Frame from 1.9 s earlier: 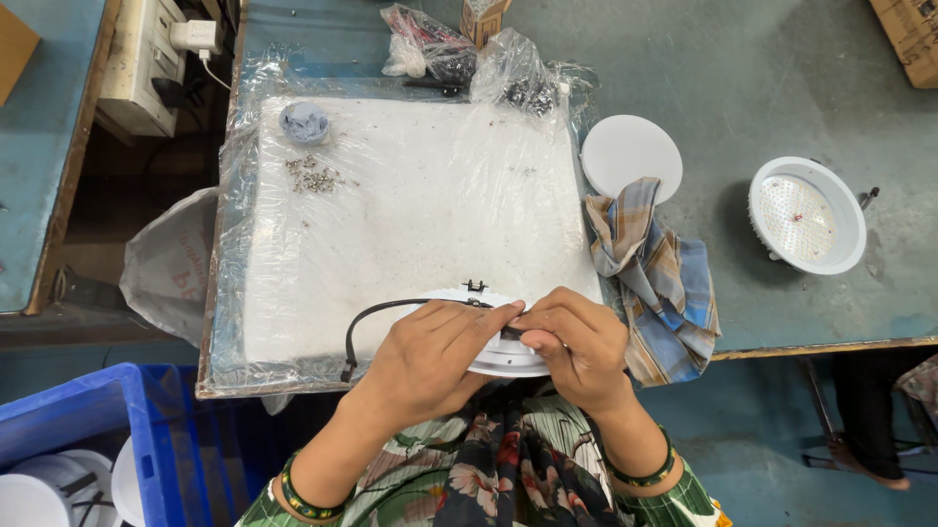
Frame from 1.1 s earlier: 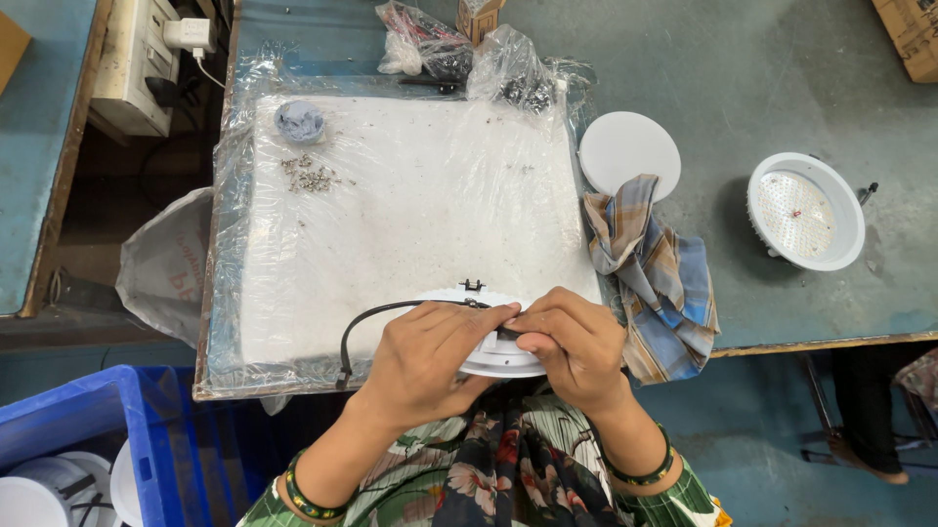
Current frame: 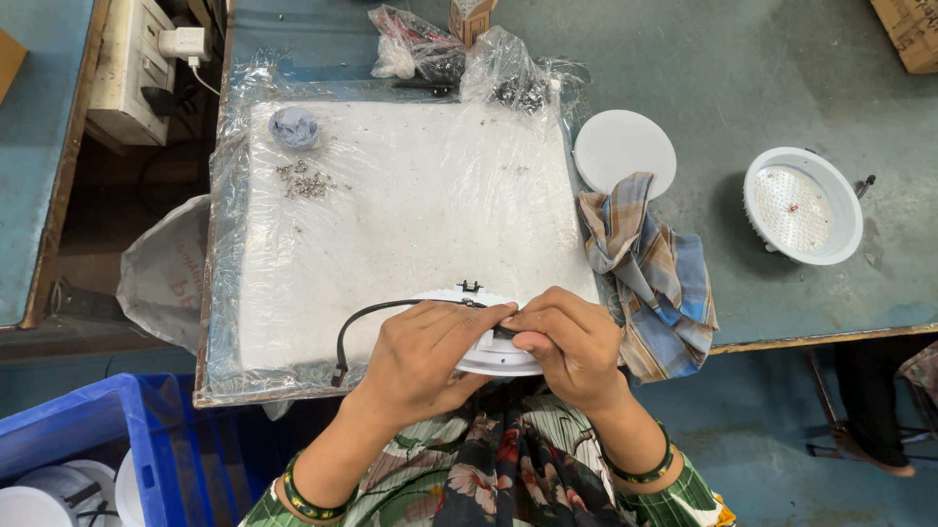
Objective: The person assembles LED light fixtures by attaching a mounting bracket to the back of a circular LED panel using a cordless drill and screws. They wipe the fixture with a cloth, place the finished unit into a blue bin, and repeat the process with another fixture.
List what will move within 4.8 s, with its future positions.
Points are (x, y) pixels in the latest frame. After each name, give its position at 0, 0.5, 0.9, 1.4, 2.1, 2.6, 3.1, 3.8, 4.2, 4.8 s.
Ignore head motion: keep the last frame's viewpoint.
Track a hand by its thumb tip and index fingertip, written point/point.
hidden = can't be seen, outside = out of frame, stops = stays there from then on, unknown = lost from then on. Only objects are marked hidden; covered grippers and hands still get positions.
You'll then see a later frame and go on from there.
round white LED fixture with black clips and cable: (485, 335) (486, 336) (470, 326) (447, 278) (483, 312) (485, 322) (493, 336) (502, 330) (499, 320) (498, 311)
left hand: (493, 366)/(505, 301) (496, 366)/(509, 302) (478, 344)/(485, 275) (446, 293)/(429, 238) (478, 335)/(501, 286) (475, 339)/(502, 262) (470, 369)/(502, 283) (486, 355)/(516, 263) (489, 342)/(517, 253) (497, 327)/(508, 237)
right hand: (509, 341)/(514, 319) (509, 341)/(514, 319) (488, 382)/(500, 326) (472, 297)/(510, 253) (489, 341)/(522, 292) (507, 296)/(517, 294) (523, 166)/(526, 159) (550, 351)/(546, 345) (528, 346)/(523, 338) (517, 325)/(528, 305)

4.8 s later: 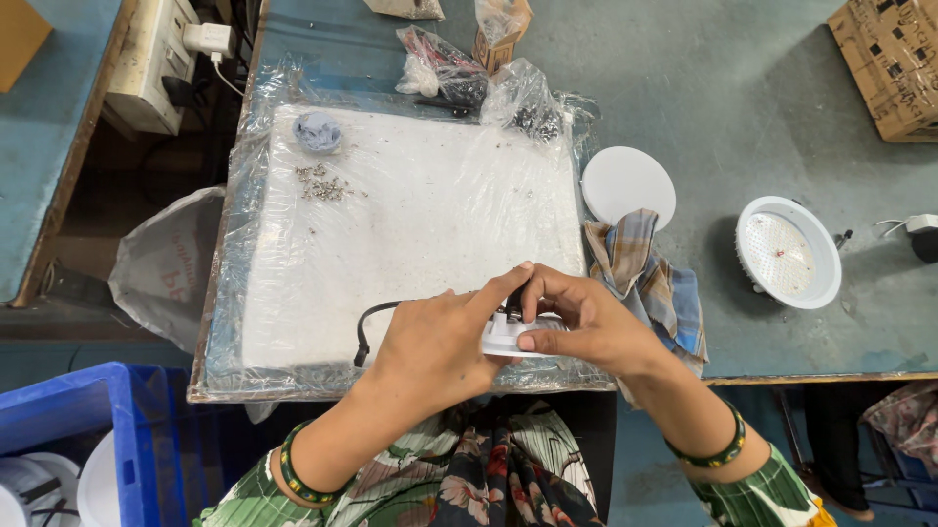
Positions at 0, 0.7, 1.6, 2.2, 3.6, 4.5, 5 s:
round white LED fixture with black clips and cable: (506, 331) (485, 309) (493, 320) (496, 322) (450, 329) (459, 298) (483, 317)
green electric screwdriver: hidden outside (784, 232) (789, 225) (623, 92) hidden hidden
left hand: (503, 347)/(522, 260) (488, 339)/(493, 238) (507, 343)/(505, 249) (512, 347)/(514, 252) (440, 354)/(427, 310) (442, 326)/(438, 266) (471, 342)/(485, 273)
right hand: (523, 346)/(534, 327) outside (692, 291)/(669, 277) (668, 292)/(649, 284) (559, 205)/(566, 160) (497, 315)/(513, 275) (488, 347)/(506, 284)

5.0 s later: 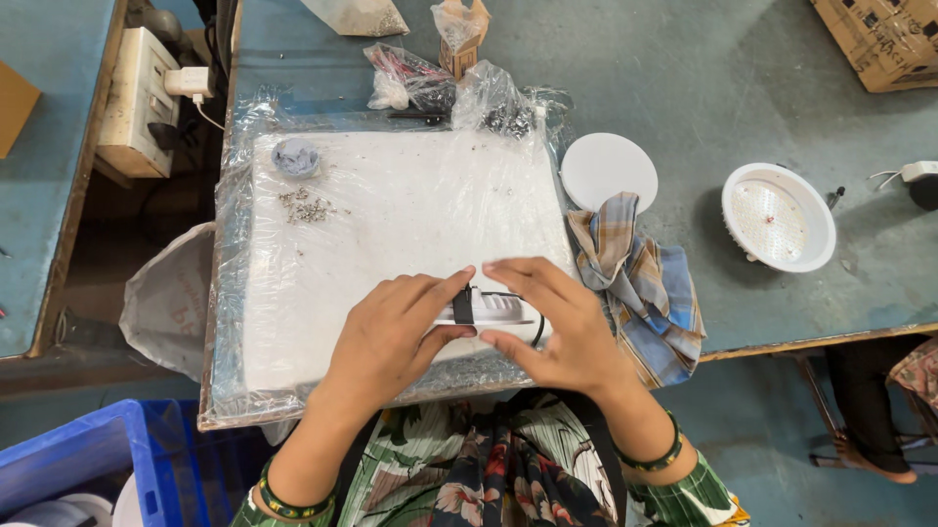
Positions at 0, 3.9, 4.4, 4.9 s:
round white LED fixture with black clips and cable: (472, 310) (452, 343) stops
left hand: (466, 336)/(470, 268) (454, 380)/(441, 288) stops

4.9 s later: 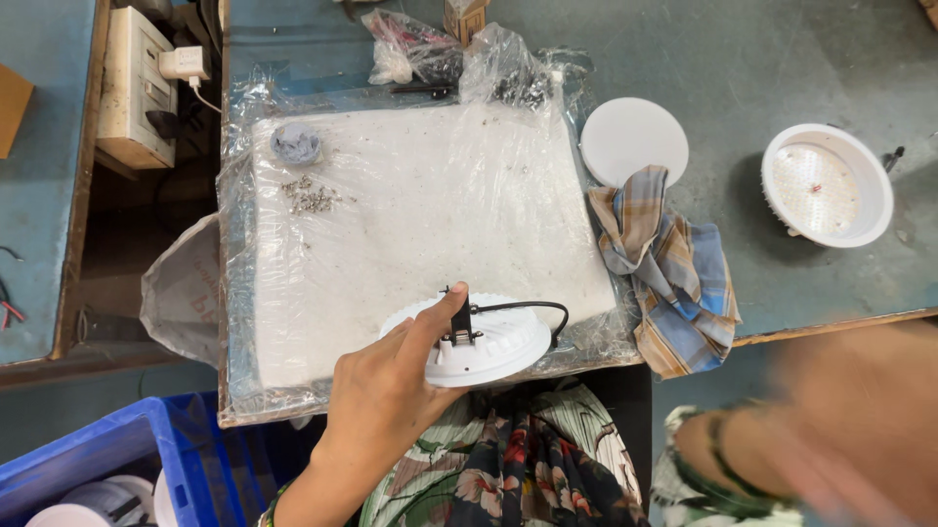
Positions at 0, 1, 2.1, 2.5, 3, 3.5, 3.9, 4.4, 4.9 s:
round white LED fixture with black clips and cable: (469, 341) (473, 337) (477, 336) (474, 333) (475, 332) (485, 332) (486, 327) (465, 324) (463, 321)
green electric screwdriver: (510, 17) (510, 17) (510, 17) (510, 17) (510, 17) (510, 17) (510, 17) (510, 17) outside
left hand: (477, 376)/(455, 284) (492, 370)/(484, 282) (515, 370)/(531, 287) (508, 364)/(533, 279) (516, 361)/(530, 275) (507, 363)/(514, 274) (506, 360)/(510, 270) (490, 351)/(479, 269) (473, 350)/(471, 269)
right hand: (777, 324)/(757, 296) (521, 200)/(521, 202) (543, 373)/(540, 357) (537, 364)/(538, 351) (535, 354)/(538, 343) (625, 269)/(588, 251) (631, 223)/(606, 197) outside outside

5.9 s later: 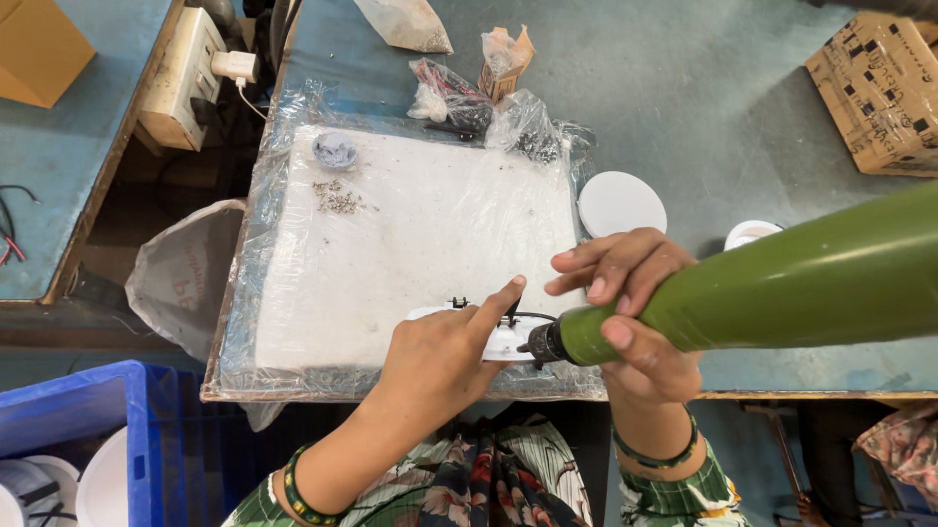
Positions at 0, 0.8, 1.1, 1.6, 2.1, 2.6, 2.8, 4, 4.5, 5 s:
round white LED fixture with black clips and cable: (491, 334) (491, 333) (492, 329) (494, 326) (488, 333) (475, 343) (460, 341) (463, 343) (474, 332) (494, 337)
green electric screwdriver: (747, 293) (744, 298) (742, 315) (740, 306) (742, 164) (603, 134) (496, 69) stops
left hand: (514, 361)/(517, 276) (520, 362)/(521, 272) (526, 359)/(523, 267) (524, 354)/(524, 263) (505, 362)/(512, 272) (469, 366)/(474, 280) (459, 360)/(463, 279) (448, 367)/(456, 281) (472, 352)/(469, 266) (498, 360)/(501, 271)
right hand: (614, 321)/(624, 307) (601, 321)/(611, 309) (581, 317)/(606, 309) (575, 304)/(602, 296) (620, 216)/(632, 212) (617, 186)/(596, 146) (606, 291)/(616, 258) (603, 282)/(607, 276) (525, 214)/(527, 211) (544, 246)/(541, 244)

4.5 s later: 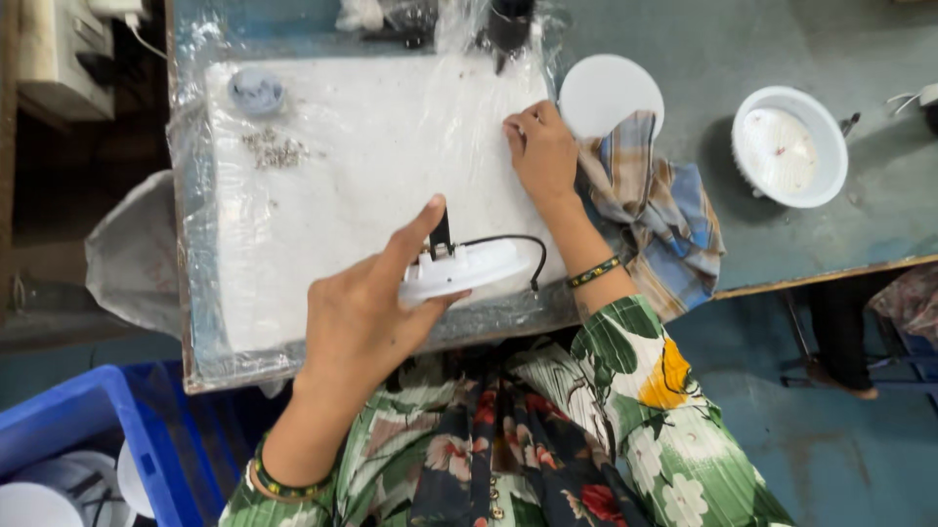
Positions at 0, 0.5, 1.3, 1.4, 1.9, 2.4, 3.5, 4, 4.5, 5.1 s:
round white LED fixture with black clips and cable: (454, 272) (478, 272) (487, 282) (484, 284) (459, 286) (452, 290) (468, 277) (460, 263) (465, 261) (476, 269)
green electric screwdriver: (509, 26) (509, 26) (509, 26) (509, 26) (509, 26) (509, 26) (509, 26) (509, 26) outside (768, 132)
left hand: (458, 292)/(434, 200) (487, 295)/(472, 199) (501, 302)/(492, 205) (502, 303)/(493, 207) (491, 305)/(474, 212) (485, 307)/(463, 215) (485, 295)/(470, 203) (477, 287)/(458, 192) (479, 285)/(460, 191) (498, 292)/(487, 194)
right hand: (502, 123)/(503, 119) (527, 157)/(523, 155) (506, 291)/(500, 283) (504, 292)/(497, 281) (476, 291)/(471, 276) (473, 299)/(467, 283) (488, 281)/(482, 269) outside outside (567, 256)/(569, 219)

